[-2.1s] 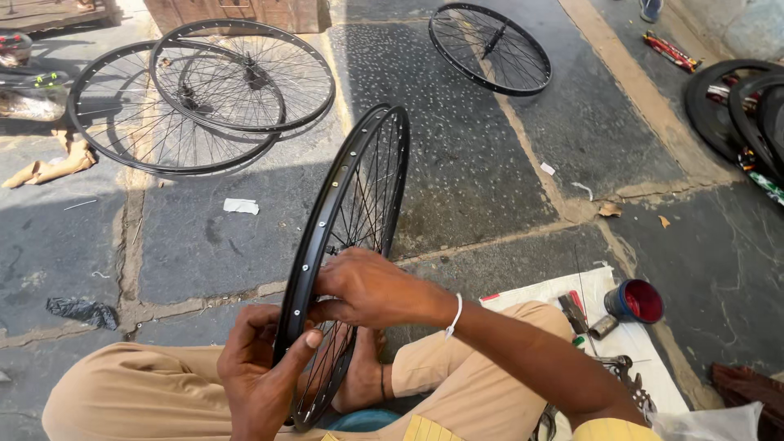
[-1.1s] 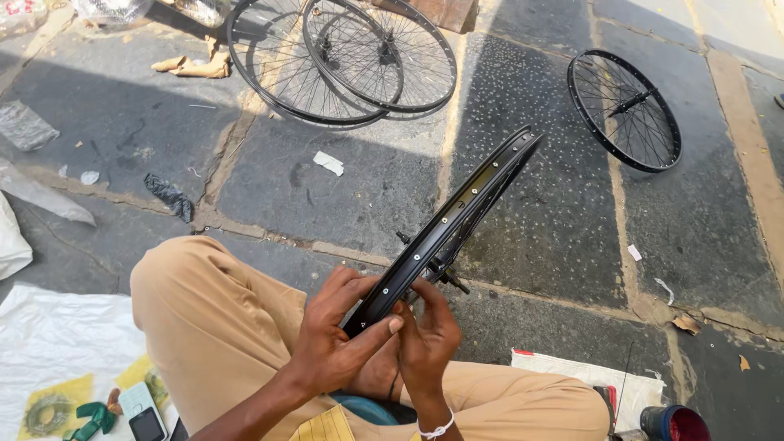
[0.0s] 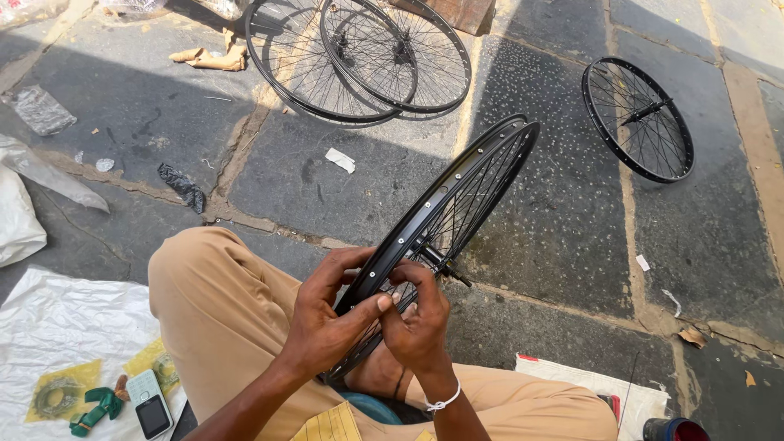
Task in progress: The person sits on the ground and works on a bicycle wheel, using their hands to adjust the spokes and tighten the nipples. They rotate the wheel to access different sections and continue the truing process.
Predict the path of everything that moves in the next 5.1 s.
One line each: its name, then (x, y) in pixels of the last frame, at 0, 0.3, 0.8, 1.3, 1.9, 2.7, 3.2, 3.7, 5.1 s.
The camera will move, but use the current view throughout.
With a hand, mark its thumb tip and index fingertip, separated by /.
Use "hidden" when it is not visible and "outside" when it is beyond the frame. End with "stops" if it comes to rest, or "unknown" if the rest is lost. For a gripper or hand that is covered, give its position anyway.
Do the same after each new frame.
black spoked bicycle wheel: (429, 249) (432, 248) (439, 245) (440, 250) (439, 251) (437, 251) (438, 247) (444, 240) (436, 252)
small round metal spoke wrench: (397, 296) (403, 295) (412, 292) hidden hidden hidden hidden (427, 273) (404, 295)
left hand: (387, 298)/(379, 248) (384, 297)/(380, 255) (399, 300)/(382, 248) (405, 311)/(395, 261) (402, 310)/(394, 258) (403, 318)/(397, 260) (407, 315)/(389, 263) (415, 303)/(410, 255) (397, 310)/(399, 280)
right hand: (378, 289)/(395, 268) (375, 292)/(390, 282) (386, 272)/(414, 270) (388, 312)/(412, 286) (384, 311)/(403, 283) (399, 299)/(411, 280) (388, 291)/(412, 280) (425, 281)/(430, 264) (397, 293)/(413, 289)

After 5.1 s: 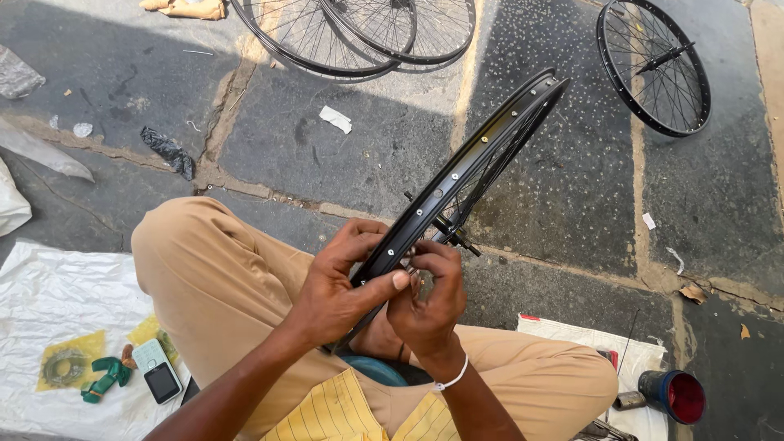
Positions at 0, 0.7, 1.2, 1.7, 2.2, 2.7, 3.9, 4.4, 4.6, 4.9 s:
small round metal spoke wrench: (410, 263) (418, 280) hidden hidden hidden hidden hidden hidden hidden hidden
left hand: (403, 280)/(404, 248) (410, 284)/(395, 244) (407, 288)/(384, 242) (404, 284)/(385, 263) (402, 289)/(396, 246) (414, 294)/(408, 246) (410, 288)/(387, 268) (412, 290)/(389, 241) (416, 297)/(395, 247) (409, 290)/(389, 242)
right hand: (402, 262)/(420, 257) (394, 265)/(422, 255) (387, 266)/(416, 258) (395, 273)/(395, 246) (401, 276)/(422, 242) (385, 298)/(407, 270) (403, 280)/(385, 250) (418, 284)/(437, 253) (422, 277)/(441, 256) (415, 276)/(409, 251)

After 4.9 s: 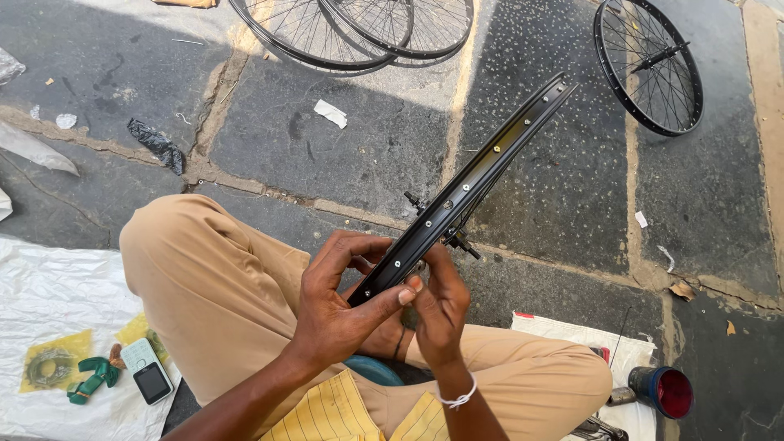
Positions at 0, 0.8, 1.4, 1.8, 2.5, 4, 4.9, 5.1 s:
black spoked bicycle wheel: (443, 216) (463, 220) (452, 216) (450, 216) (454, 218) (450, 218) (451, 216) (450, 208)
small round metal spoke wrench: hidden hidden hidden hidden (415, 262) (416, 264) (434, 258) (420, 231)
left hand: (409, 294)/(388, 244) (420, 302)/(404, 245) (418, 302)/(399, 256) (388, 324)/(380, 282) (409, 296)/(401, 256) (408, 290)/(391, 234) (404, 278)/(394, 229) (402, 282)/(394, 230)
right hand: (414, 278)/(407, 252) (394, 268)/(423, 247) (408, 269)/(414, 244) (425, 270)/(418, 252) (399, 264)/(411, 239) (405, 287)/(422, 250) (441, 262)/(448, 244) (417, 241)/(428, 222)

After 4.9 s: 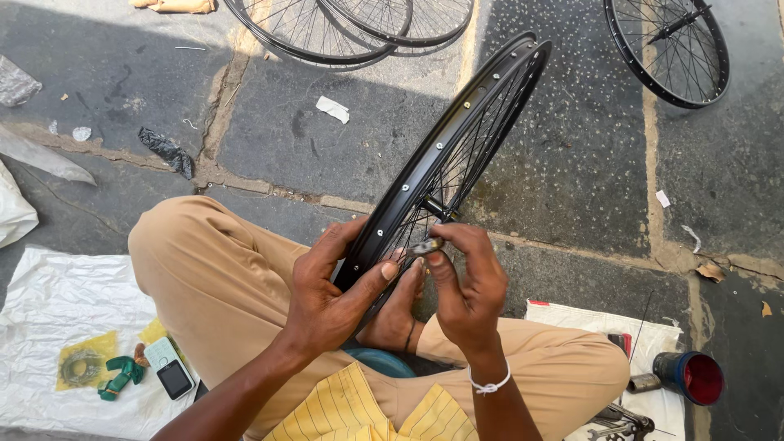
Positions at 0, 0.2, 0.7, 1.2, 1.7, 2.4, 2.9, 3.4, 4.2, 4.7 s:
small round metal spoke wrench: (425, 246) (411, 220) hidden hidden hidden (433, 245) (423, 253) (412, 262) hidden hidden
left hand: (392, 266)/(381, 218) (392, 271)/(381, 219) (396, 275)/(383, 236) (409, 283)/(409, 226) (405, 274)/(380, 242) (393, 309)/(371, 242) (404, 283)/(375, 231) (405, 280)/(385, 221) (384, 296)/(363, 263) (378, 305)/(370, 253)
right hand: (432, 249)/(439, 231) (409, 230)/(419, 210) (387, 256)/(392, 232) (410, 257)/(419, 240) (388, 248)/(404, 230) (428, 251)/(435, 230) (413, 282)/(403, 225) (396, 270)/(417, 241) (389, 296)/(370, 250) (370, 295)/(378, 284)

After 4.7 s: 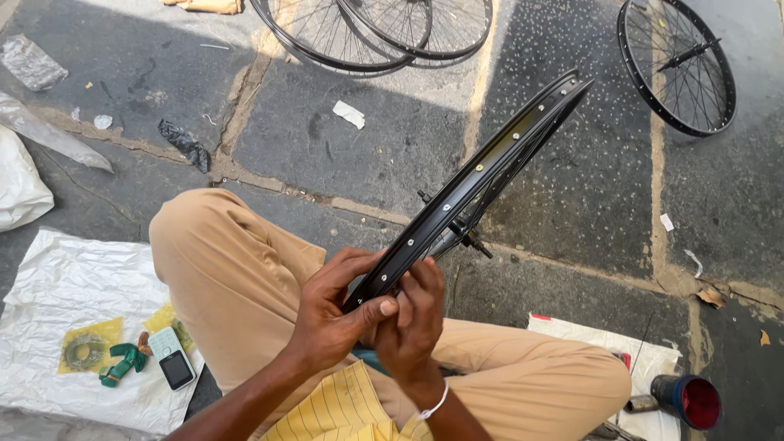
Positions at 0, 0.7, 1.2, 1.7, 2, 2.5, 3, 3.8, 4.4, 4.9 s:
black spoked bicycle wheel: (456, 217) (468, 210) (474, 206) (457, 210) (457, 216) (465, 223) (487, 241) (491, 235) (464, 222) (464, 221)
small round metal spoke wrench: hidden hidden hidden (434, 252) (465, 245) (509, 235) (544, 227) (518, 216) stops
left hand: (393, 306)/(388, 255) (414, 272)/(390, 229) (413, 278)/(392, 221) (416, 286)/(415, 227) (427, 263)/(409, 220) (423, 265)/(403, 222) (436, 245)/(435, 238) (448, 264)/(430, 227) (436, 176)/(418, 218) (437, 184)/(411, 228)
right hand: (385, 296)/(394, 286) (415, 277)/(406, 220) (405, 268)/(415, 245) (426, 261)/(446, 240) (427, 266)/(421, 209) (407, 238)/(431, 227) (537, 227)/(536, 231) (537, 230)/(527, 218) (532, 211)/(518, 213) (538, 215)/(523, 215)

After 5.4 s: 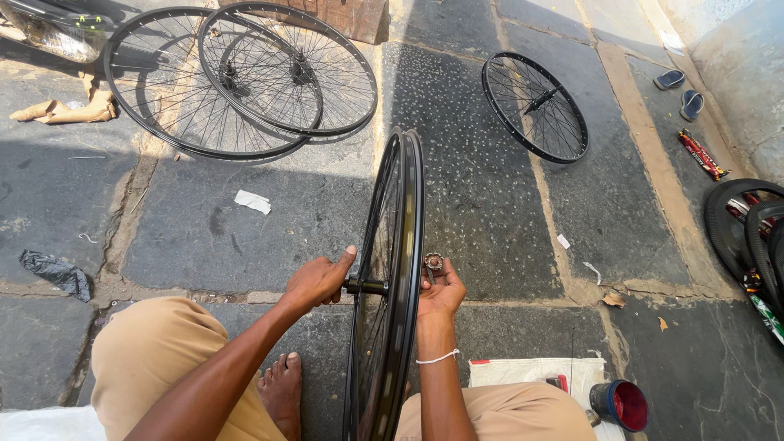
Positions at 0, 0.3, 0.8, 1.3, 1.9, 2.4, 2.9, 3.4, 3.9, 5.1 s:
black spoked bicycle wheel: (383, 288) (385, 289) (383, 289) (364, 263) (320, 122) (277, 68) (340, 87) stops
black spoked bicycle wheel: (537, 105) (537, 105) (537, 105) (537, 105) (537, 105) (537, 105) (537, 105) (537, 105) (524, 61) (398, 232)
small round metal spoke wrench: (434, 262) (433, 261) (434, 262) (431, 266) (514, 339) (509, 259) (506, 201) (521, 148) (518, 147) (418, 241)
left hand: (352, 249)/(335, 299) (353, 249)/(334, 301) (352, 250)/(335, 299) (412, 299)/(341, 213) (300, 51)/(290, 40) (253, 126)/(236, 130) (400, 176)/(385, 170) (389, 214)/(369, 195) (387, 224)/(366, 204) (365, 275)/(354, 249)
right hand: (448, 259)/(439, 262) (449, 258)/(438, 263) (449, 258)/(442, 261) (443, 257)/(435, 261) (529, 340)/(521, 339) (488, 346)/(484, 352) (502, 199)/(506, 203) (516, 150)/(527, 147) (522, 153)/(527, 143) (423, 248)/(420, 252)

